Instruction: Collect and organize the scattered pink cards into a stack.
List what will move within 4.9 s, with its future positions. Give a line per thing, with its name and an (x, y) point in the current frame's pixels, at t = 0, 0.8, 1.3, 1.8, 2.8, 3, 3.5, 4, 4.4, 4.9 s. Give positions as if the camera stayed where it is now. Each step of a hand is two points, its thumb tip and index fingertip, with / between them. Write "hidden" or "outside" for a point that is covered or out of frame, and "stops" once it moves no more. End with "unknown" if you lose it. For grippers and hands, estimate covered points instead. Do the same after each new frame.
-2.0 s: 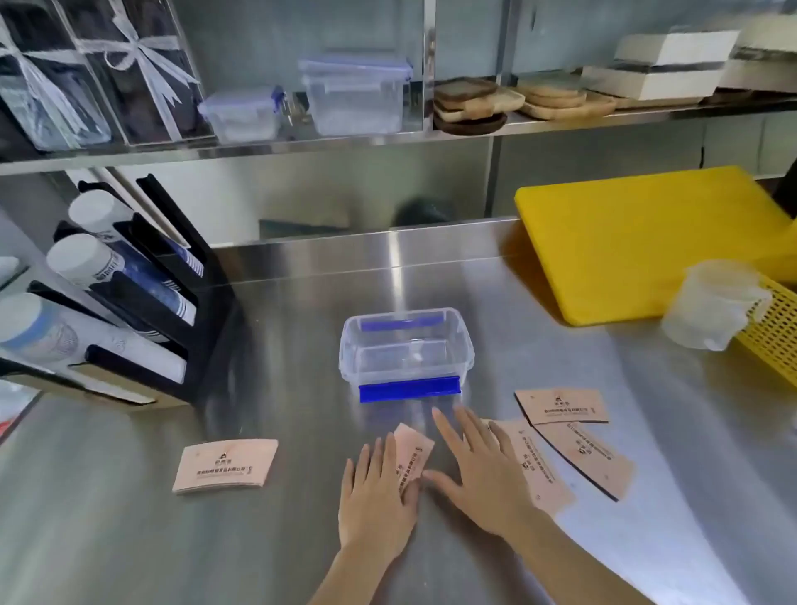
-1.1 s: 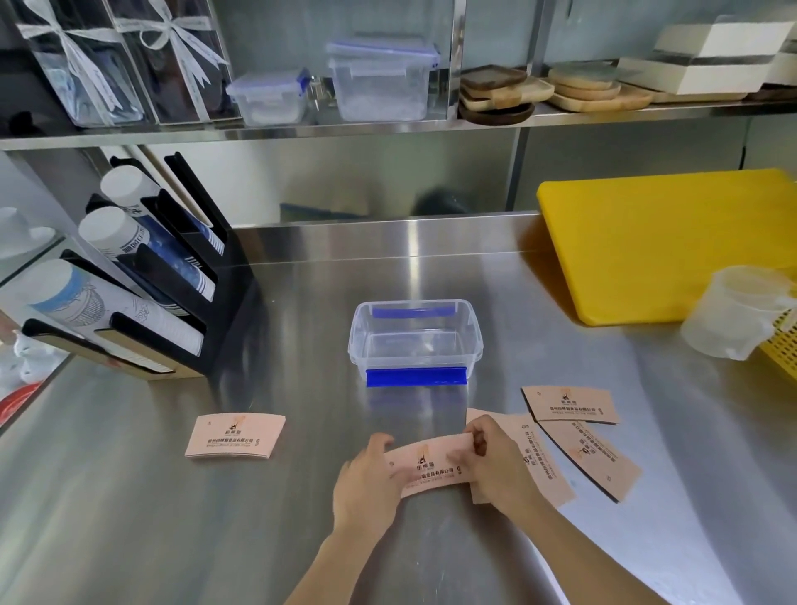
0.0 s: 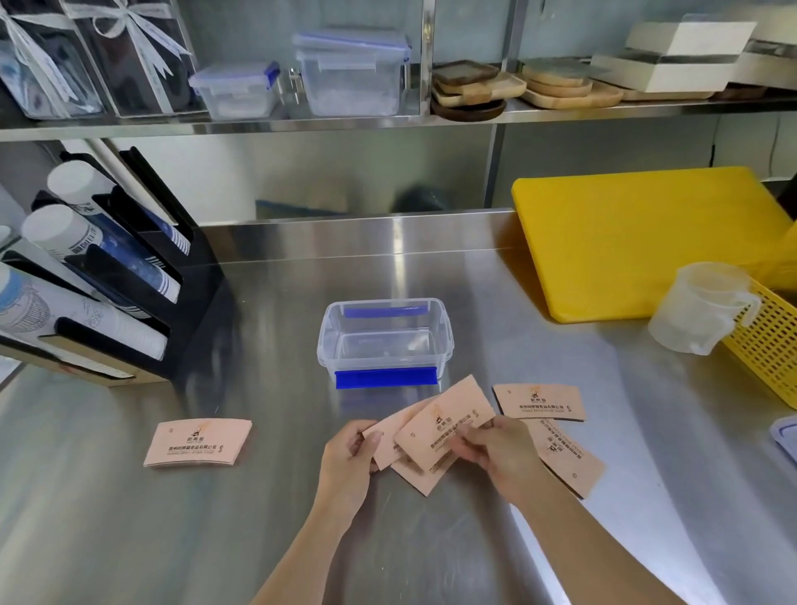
pink card stack: (394, 435) (400, 437) (374, 426) (396, 435) (433, 417) (427, 415) (409, 410) (413, 414) (436, 408) (438, 404)
pink printed card: (425, 472) (425, 472) (442, 442) (406, 418) hidden hidden hidden hidden hidden hidden
pink printed card: (539, 402) (539, 402) (539, 402) (539, 402) (530, 400) (534, 400) (467, 400) (425, 411) hidden hidden
pink printed card: (565, 455) (565, 455) (565, 455) (565, 455) (565, 455) (565, 455) (565, 455) (565, 455) (565, 455) (534, 443)
left hand: (375, 436)/(386, 433) (372, 441)/(377, 433) (344, 442)/(352, 431) (364, 449)/(375, 436) (402, 421)/(404, 413) (396, 419)/(399, 411) (390, 414)/(393, 404) (404, 417)/(390, 407) (400, 414)/(400, 401) (404, 412)/(406, 391)
right hand: (459, 434)/(454, 426) (432, 417)/(425, 412) (444, 455)/(442, 420) (414, 415)/(417, 396) (524, 420)/(539, 383) (530, 420)/(544, 382) (484, 424)/(471, 380) (440, 437)/(432, 394) (491, 411)/(515, 384) (520, 418)/(531, 428)

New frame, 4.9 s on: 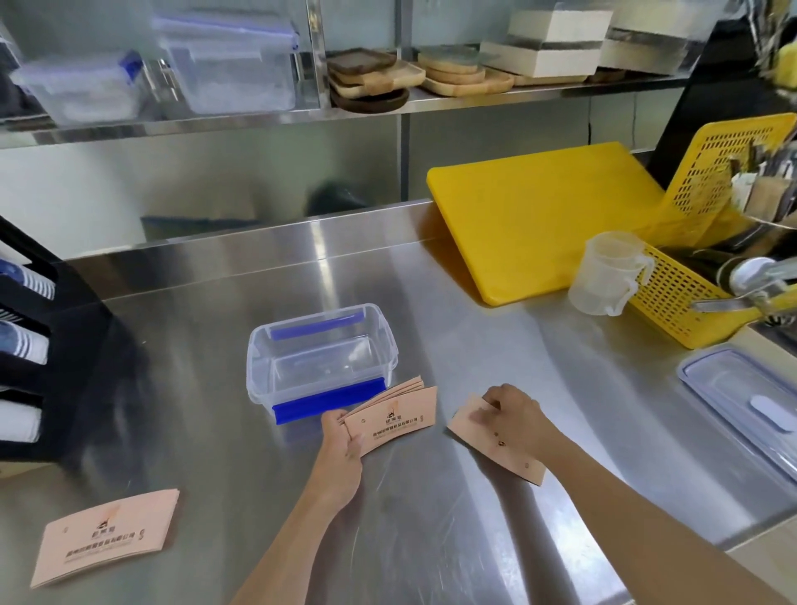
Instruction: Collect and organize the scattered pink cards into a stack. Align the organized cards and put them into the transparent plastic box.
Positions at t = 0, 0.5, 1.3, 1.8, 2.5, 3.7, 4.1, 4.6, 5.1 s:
pink card stack: (392, 417) (367, 418) (368, 426) (367, 435) (370, 437) (177, 484) (97, 514) (108, 529) (120, 528)
pink printed card: (496, 439) (415, 399) hidden hidden hidden hidden hidden hidden hidden
left hand: (358, 433)/(357, 411) (349, 429)/(346, 415) (343, 438)/(331, 418) (323, 409)/(330, 417) (343, 455)/(334, 437) (115, 507)/(117, 489) (43, 519)/(40, 520) (48, 532)/(47, 556) (87, 551)/(95, 539)
right hand: (475, 411)/(487, 420) (431, 385)/(432, 366) (399, 408)/(401, 376) (397, 392)/(384, 403) (409, 425)/(396, 409) (237, 460)/(233, 462) (163, 494)/(153, 507) (162, 510)/(171, 515) (142, 516)/(171, 514)

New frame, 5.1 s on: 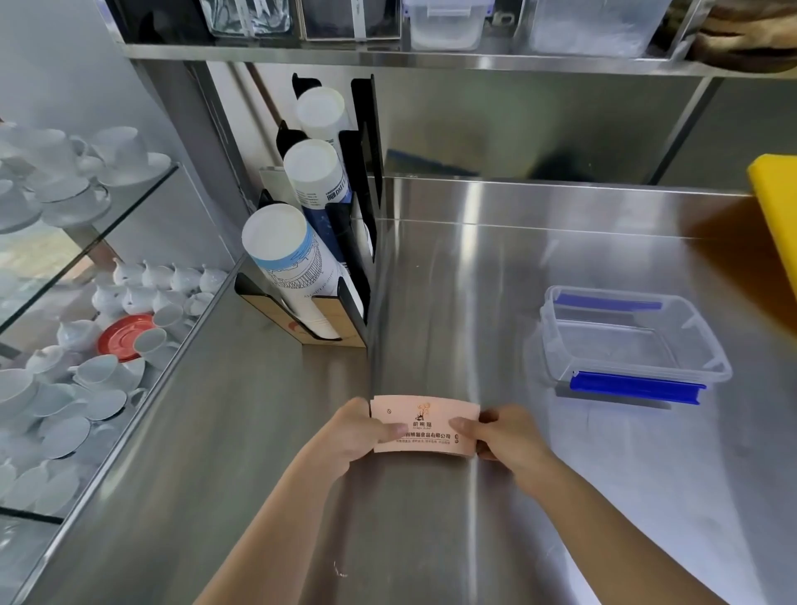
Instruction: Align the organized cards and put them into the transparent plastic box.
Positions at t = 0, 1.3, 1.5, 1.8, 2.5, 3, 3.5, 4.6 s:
pink card stack: (425, 424) (451, 431) (449, 435) (445, 440) (452, 439) (452, 436) (568, 370) (616, 329)
left hand: (407, 432)/(395, 423) (409, 395)/(423, 407) (406, 398)/(421, 420) (439, 475)/(413, 411) (420, 460)/(405, 423) (420, 455)/(409, 417) (516, 363)/(486, 379) (578, 325)/(570, 314)
right hand: (451, 423)/(462, 430) (489, 403)/(481, 412) (488, 403)/(476, 416) (490, 404)/(477, 417) (486, 468)/(485, 415) (499, 456)/(503, 419) (619, 388)/(648, 393) (659, 336)/(649, 333)

